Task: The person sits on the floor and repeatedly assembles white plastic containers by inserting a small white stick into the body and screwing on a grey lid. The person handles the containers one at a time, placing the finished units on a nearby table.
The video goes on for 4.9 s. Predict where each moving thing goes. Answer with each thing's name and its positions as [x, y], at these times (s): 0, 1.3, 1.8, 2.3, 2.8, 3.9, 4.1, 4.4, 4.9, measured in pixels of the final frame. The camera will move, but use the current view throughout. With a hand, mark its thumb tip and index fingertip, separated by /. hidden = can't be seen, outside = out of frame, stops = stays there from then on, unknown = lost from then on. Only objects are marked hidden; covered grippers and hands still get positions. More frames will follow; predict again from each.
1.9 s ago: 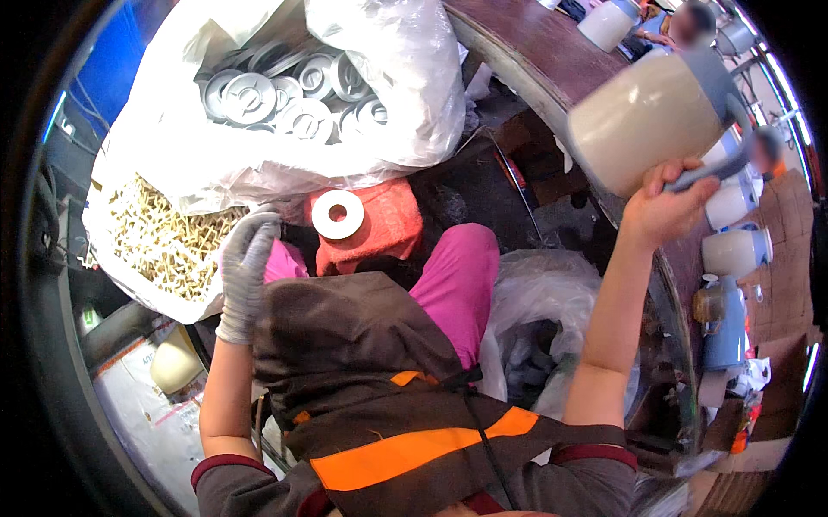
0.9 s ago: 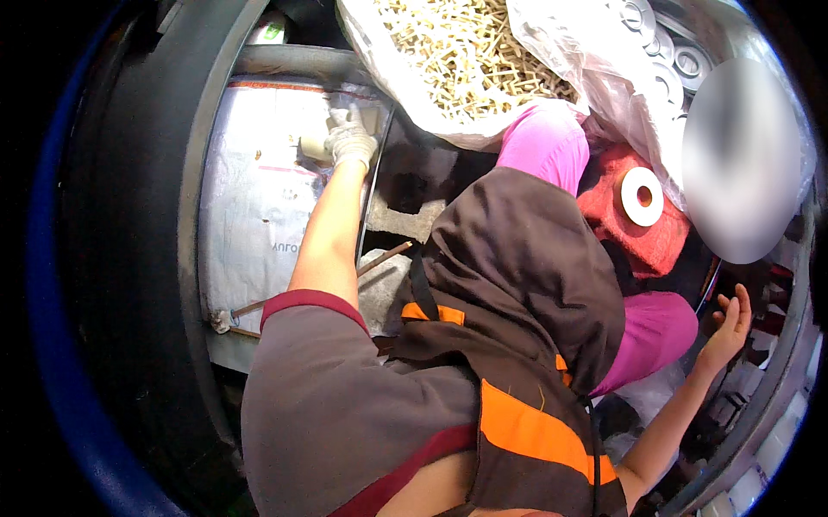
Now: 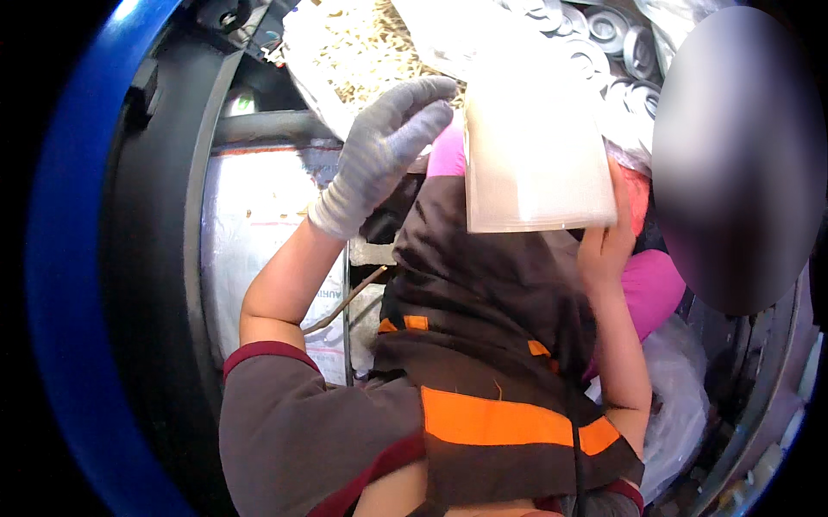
cream plastic jug body: [537, 149] [525, 312] [511, 279] [530, 294] [532, 294] [529, 291] [518, 286] [511, 286] [510, 297]
grey-blue jug top with spout and handle: hidden hidden hidden hidden hidden [595, 225] [584, 210] [559, 197] [542, 225]
left hand: [447, 113]/[454, 90] [446, 90]/[452, 109] [531, 185]/[548, 207] [562, 217]/[573, 221] [564, 217]/[573, 225] [563, 173]/[587, 208] [532, 155]/[567, 202] [512, 149]/[550, 186] [508, 201]/[540, 215]
right hand: [591, 203]/[595, 169] [593, 294]/[583, 294] [651, 338]/[637, 348] [584, 400]/[592, 403] [573, 395]/[576, 395] [621, 286]/[639, 254] [643, 249]/[631, 226] [612, 223]/[599, 209] [588, 234]/[580, 220]

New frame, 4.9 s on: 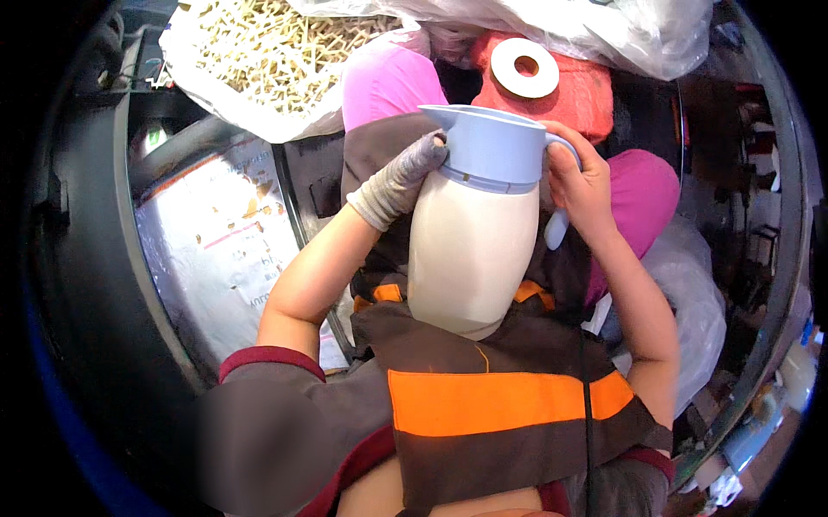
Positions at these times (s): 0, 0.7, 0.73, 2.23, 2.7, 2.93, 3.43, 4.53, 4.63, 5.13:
cream plastic jug body: [472, 252] [476, 272] [478, 273] [578, 93] [566, 88] [563, 92] [561, 87] [590, 109] [575, 108] [508, 100]
grey-blue jug top with spout and handle: [492, 147] [489, 171] [493, 172] [592, 55] [581, 31] [574, 53] [581, 35] [540, 69] [525, 59] [481, 48]
white ring-shaped disc: [525, 67] [525, 67] [525, 67] [633, 13] [643, 18] [648, 20] hidden hidden hidden [525, 58]
left hand: [436, 133]/[488, 135] [482, 207]/[494, 151] [483, 212]/[499, 154] [661, 53]/[677, 0] unknown
right hand: [552, 144]/[538, 129] [555, 162]/[540, 170] [560, 163]/[547, 178] [637, 107]/[645, 97] [631, 104]/[640, 104] [627, 104]/[636, 105] [627, 106]/[635, 106] [639, 89]/[645, 62] [618, 65]/[621, 45] outside

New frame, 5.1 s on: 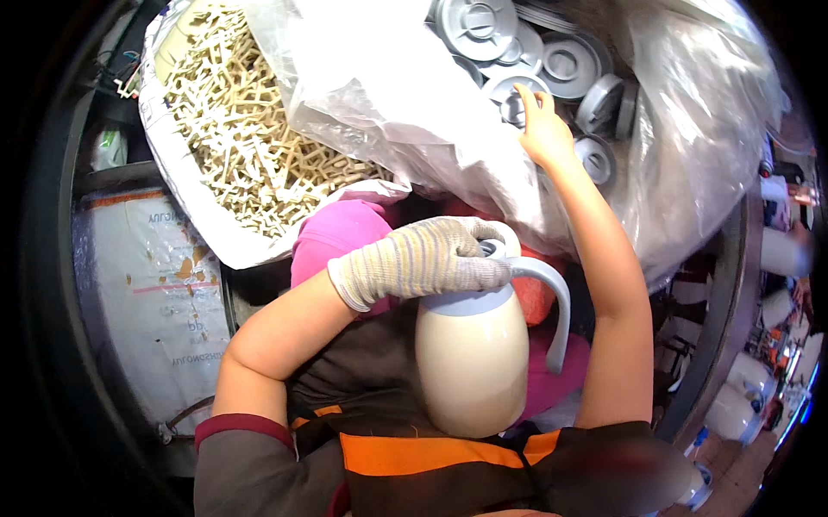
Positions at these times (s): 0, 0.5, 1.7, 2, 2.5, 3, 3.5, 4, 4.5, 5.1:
cream plastic jug body: [472, 362] [534, 264] [540, 279] [543, 300] [615, 417] [727, 430] hidden hidden hidden hidden
grey-blue jug top with spout and handle: [468, 287] [423, 195] [447, 222] [460, 229] [713, 361] [753, 403] hidden hidden hidden hidden
round grey base cap: [520, 101] [731, 268] [606, 353] [606, 375] hidden hidden hidden hidden hidden hidden
cream plastic jug body: hidden hidden [112, 339] [112, 339] [112, 339] [188, 281] [170, 235] [378, 510] [437, 500] [463, 450]
small white plastic sprue stick: hidden hidden [105, 287] hidden hidden hidden [160, 206] outside [480, 505] hidden
left hand: [501, 295]/[504, 280] [436, 152]/[458, 155] [462, 170]/[473, 164] [475, 210]/[487, 208] [549, 264]/[568, 244] [178, 229]/[155, 230] [146, 261]/[161, 237] [401, 355]/[420, 345] [478, 435]/[478, 405] [445, 352]/[466, 298]
right hand: [510, 127]/[523, 89] [708, 243]/[700, 206] [612, 316]/[619, 290] [600, 312]/[590, 289] [684, 467]/[679, 449] [734, 391]/[746, 383] [675, 325]/[691, 299] [415, 502]/[422, 463] [460, 428]/[512, 377] [479, 424]/[504, 413]

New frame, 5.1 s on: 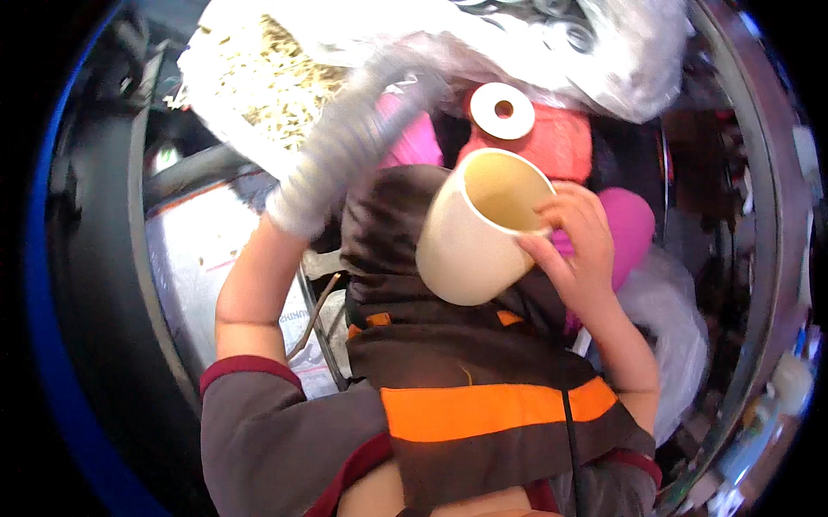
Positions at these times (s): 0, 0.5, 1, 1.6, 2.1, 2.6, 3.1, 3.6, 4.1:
cream plastic jug body: [484, 227] [567, 268] [571, 301] [552, 310] [480, 288] [456, 286] [468, 296] [480, 304] [502, 297]
grey-blue jug top with spout and handle: hidden [615, 332] [618, 326] [609, 235] [564, 173] [499, 171] [494, 207] [490, 209] [544, 227]
left hand: [426, 118]/[426, 75] [501, 174]/[520, 170] [546, 218]/[556, 232] [573, 248]/[589, 237] [496, 166]/[525, 194] [433, 130]/[491, 151] [447, 199]/[490, 189] [480, 227]/[494, 203] [510, 146]/[516, 130]
right hand: [521, 243]/[543, 221] [591, 347]/[593, 347] [596, 335]/[604, 328] [648, 175]/[626, 186] [618, 207]/[605, 188] [557, 177]/[538, 172] [543, 199]/[532, 188] [536, 204]/[526, 195] [598, 233]/[593, 254]

